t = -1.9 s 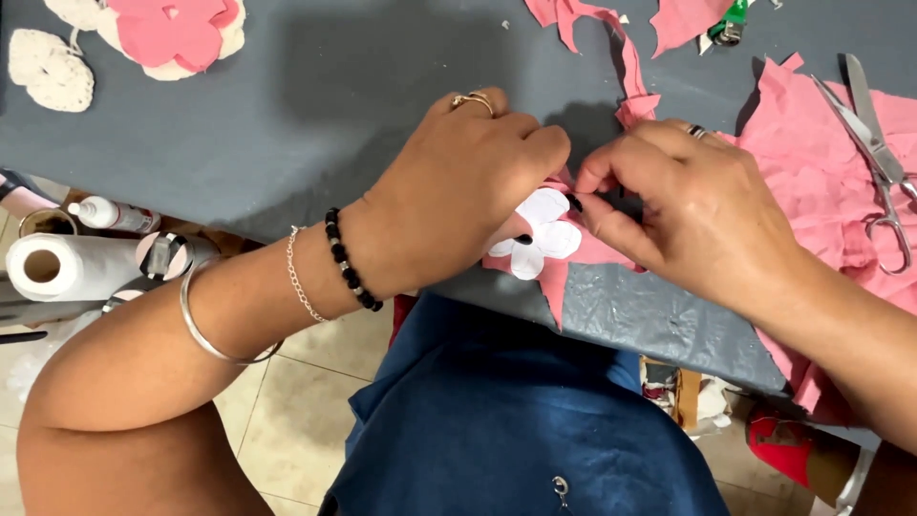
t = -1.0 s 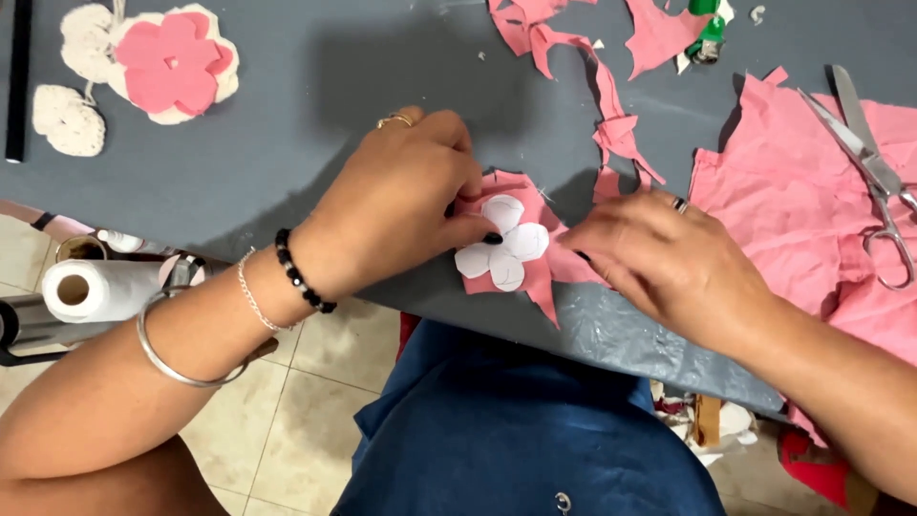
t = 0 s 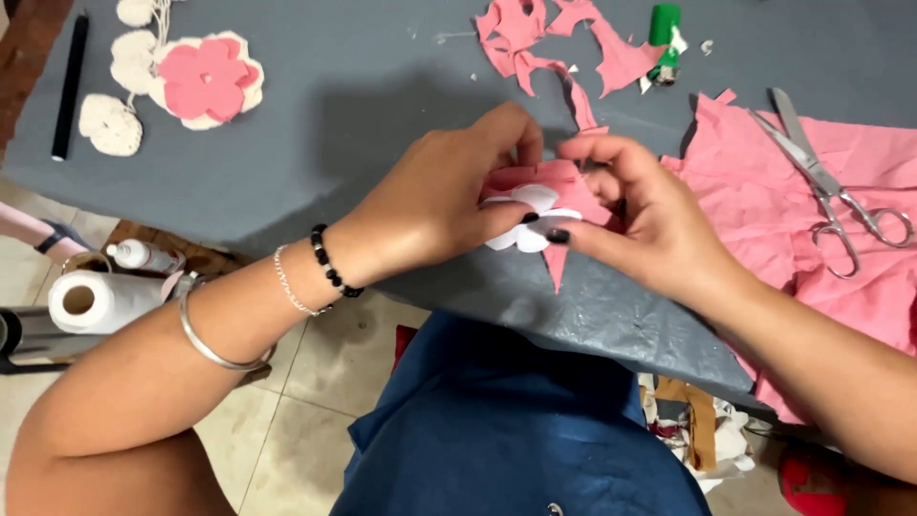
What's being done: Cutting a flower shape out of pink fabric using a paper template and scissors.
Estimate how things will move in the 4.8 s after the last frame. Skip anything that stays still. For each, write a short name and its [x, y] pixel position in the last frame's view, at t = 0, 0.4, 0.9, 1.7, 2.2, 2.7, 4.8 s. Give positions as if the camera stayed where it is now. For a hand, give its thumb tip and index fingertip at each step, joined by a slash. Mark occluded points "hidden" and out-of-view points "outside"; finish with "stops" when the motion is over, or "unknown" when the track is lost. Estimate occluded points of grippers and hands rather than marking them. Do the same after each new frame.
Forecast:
white paper flower template with pink fabric piece: [533, 212] [674, 135] [724, 101] [803, 70] [633, 208] [633, 204] [661, 183]
left hand: [518, 212]/[524, 168] [670, 145]/[669, 94] [721, 98]/[725, 82] [779, 71]/[824, 4] [618, 196]/[588, 178] [623, 197]/[587, 184] [662, 172]/[626, 153]
right hand: [559, 232]/[563, 153] [692, 142]/[734, 88] [742, 105]/[790, 67] outside outside outside unknown

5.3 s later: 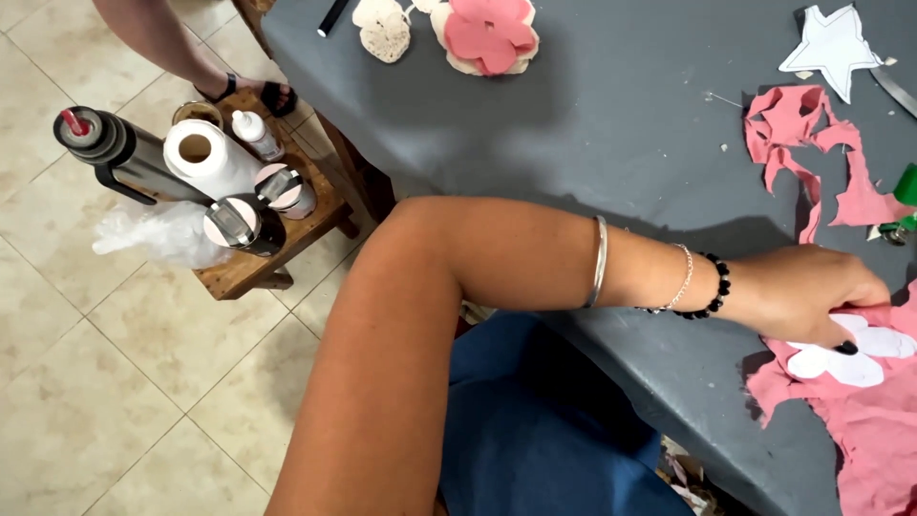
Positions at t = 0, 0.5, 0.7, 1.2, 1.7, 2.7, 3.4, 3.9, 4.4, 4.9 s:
white paper flower template with pink fabric piece: [848, 353] outside outside outside outside outside outside outside outside outside
left hand: [841, 331]/[831, 304] outside/[907, 311] outside [906, 268]/[875, 249] [891, 290]/[886, 272] outside outside outside outside outside

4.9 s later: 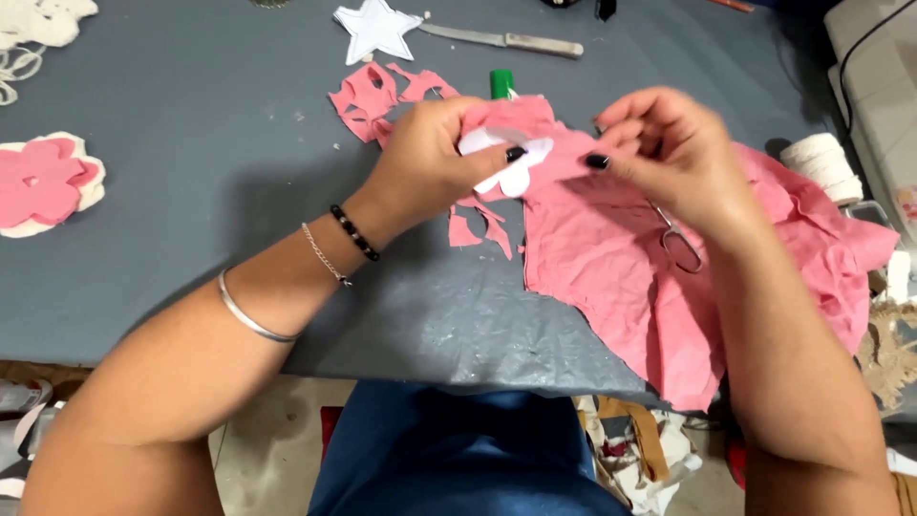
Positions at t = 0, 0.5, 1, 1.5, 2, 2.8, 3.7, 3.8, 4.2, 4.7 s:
white paper flower template with pink fabric piece: [510, 149] [499, 144] [484, 131] [448, 62] [451, 48] [431, 42] [535, 167] [543, 152] [536, 136] [493, 49]
metal scissors: [668, 226] [659, 195] [673, 192] [587, 198] [529, 175] [609, 192] [637, 109] [656, 107] [662, 113] [536, 192]
purple-headed sewing pin: hidden hidden [501, 128] [462, 52] [475, 32] [453, 31] [534, 196] hidden hidden hidden
left hand: [509, 152]/[520, 140] [503, 144]/[446, 149] [491, 133]/[483, 133] [447, 56]/[468, 29] [457, 45]/[450, 43] [439, 48]/[452, 21] [541, 174]/[532, 141] [544, 185]/[534, 156] [512, 153]/[510, 151] [478, 85]/[472, 75]
right hand: [599, 152]/[604, 119] [684, 251]/[681, 201] [706, 237]/[724, 215] [616, 245]/[597, 259] [530, 210]/[534, 246] [617, 236]/[613, 239] [558, 183]/[576, 194] [564, 174]/[589, 196] [576, 160]/[584, 171] [528, 241]/[523, 241]

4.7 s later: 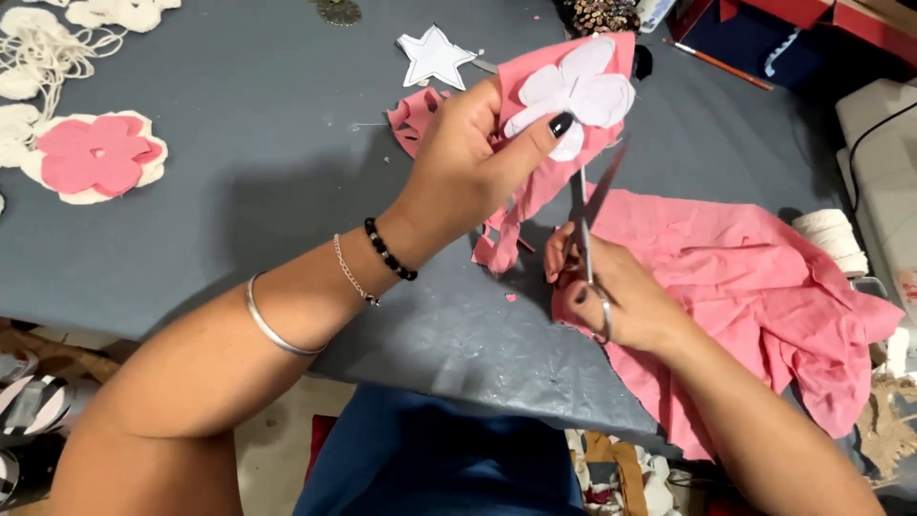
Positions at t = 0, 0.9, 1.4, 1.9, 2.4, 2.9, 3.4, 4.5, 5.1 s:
white paper flower template with pink fabric piece: [573, 97] [573, 107] [580, 108] [578, 108] [574, 112] [572, 111] [560, 128] [570, 184] [573, 170]
metal scissors: [583, 229] [588, 198] [594, 189] [594, 196] [589, 196] [587, 199] [578, 208] [592, 207] [583, 198]
purple-headed sewing pin: hidden hidden hidden hidden hidden hidden [556, 161] [589, 198] [593, 183]
left hand: [555, 126]/[549, 116] [550, 139]/[501, 159] [564, 129]/[490, 141] [561, 130]/[483, 129] [556, 128]/[479, 125] [553, 134]/[515, 121] [560, 125]/[563, 94] [587, 157]/[583, 146] [576, 139]/[551, 171]
right hand: [571, 273]/[559, 274] [569, 261]/[575, 272] [576, 264]/[580, 269] [572, 262]/[584, 267] [573, 265]/[586, 276] [569, 265]/[581, 273] [563, 282]/[590, 273] [574, 286]/[581, 287] [561, 256]/[548, 285]

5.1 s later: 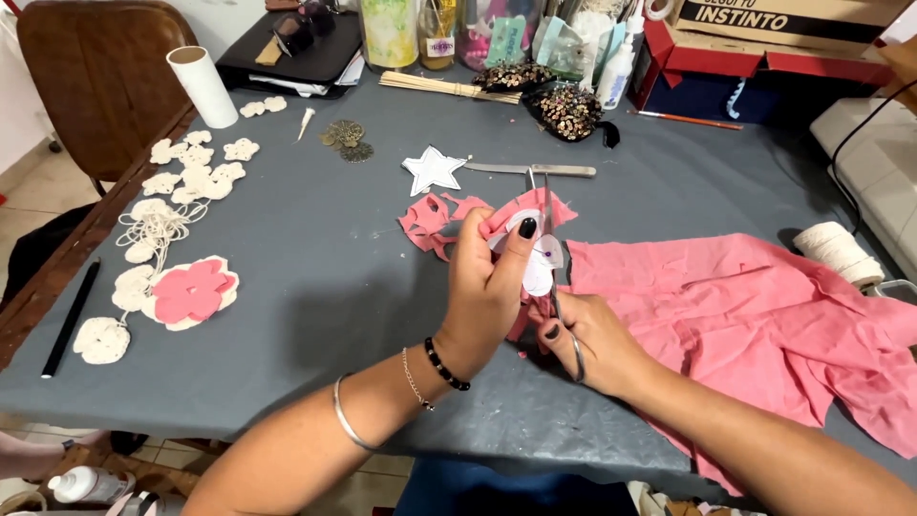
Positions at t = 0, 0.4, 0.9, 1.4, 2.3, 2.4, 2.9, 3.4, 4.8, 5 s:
white paper flower template with pink fabric piece: [529, 247] [526, 243] [521, 241] [504, 238] [498, 256] [497, 257] [504, 249] [541, 300] [558, 260] [555, 255]
metal scissors: [552, 265] [550, 267] [560, 268] [562, 261] [563, 267] [566, 265] [577, 260] [618, 239] [661, 235] [654, 229]
purple-headed sewing pin: [547, 254] [543, 249] [538, 249] [517, 252] [506, 274] [507, 275] [512, 271] [531, 331] hidden hidden
left hand: [525, 224]/[513, 250] [518, 219]/[505, 245] [515, 215]/[518, 223] [508, 224]/[518, 217] [517, 247]/[526, 239] [517, 248]/[524, 239] [516, 241]/[523, 235] [545, 310]/[552, 282] [556, 292]/[547, 265] [547, 276]/[542, 255]
right hand: [539, 317]/[542, 344] [533, 312]/[546, 344] [548, 314]/[568, 336] [551, 316]/[566, 331] [556, 324]/[571, 330] [556, 322]/[571, 328] [571, 315]/[582, 333] [560, 301]/[567, 293] [595, 276]/[611, 275] [586, 275]/[601, 277]

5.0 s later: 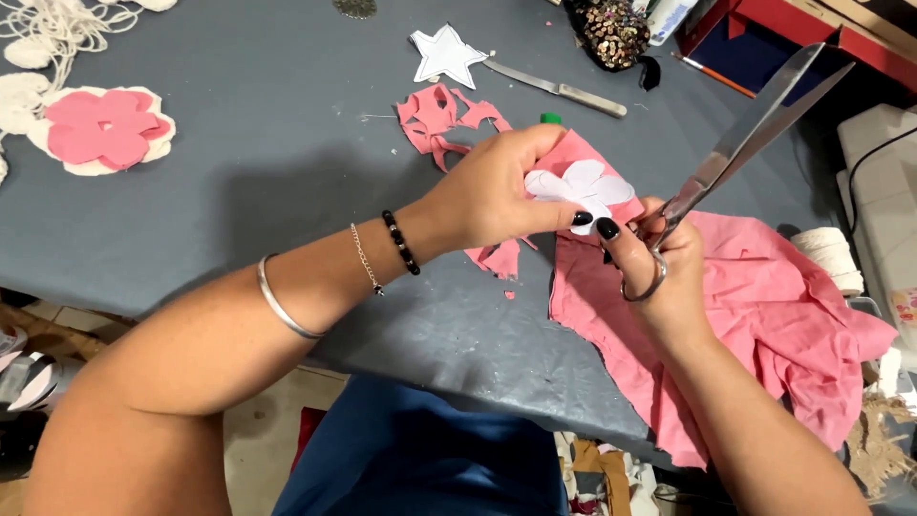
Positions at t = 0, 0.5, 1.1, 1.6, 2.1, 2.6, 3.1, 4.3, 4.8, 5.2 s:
white paper flower template with pink fabric piece: [580, 189] [560, 114] [572, 137] [568, 127] [562, 128] [546, 125] [545, 126] [573, 175] stops
metal scissors: [696, 186] [603, 215] [593, 214] [601, 199] [596, 201] [583, 204] [583, 206] [598, 214] stops
left hand: [571, 211]/[570, 184] [573, 141]/[573, 106] [568, 164]/[540, 165] [569, 157]/[545, 155] [542, 155]/[541, 144] [524, 151]/[516, 135] [533, 158]/[526, 141] [583, 154]/[586, 143] stops
right hand: [603, 220]/[617, 226] [587, 244]/[557, 265] [584, 261]/[574, 274] [585, 262]/[584, 278] [564, 269]/[575, 272] [562, 276]/[578, 282] [561, 276]/[579, 285] [581, 269]/[568, 276] [572, 265]/[561, 275] [572, 266]/[566, 280]

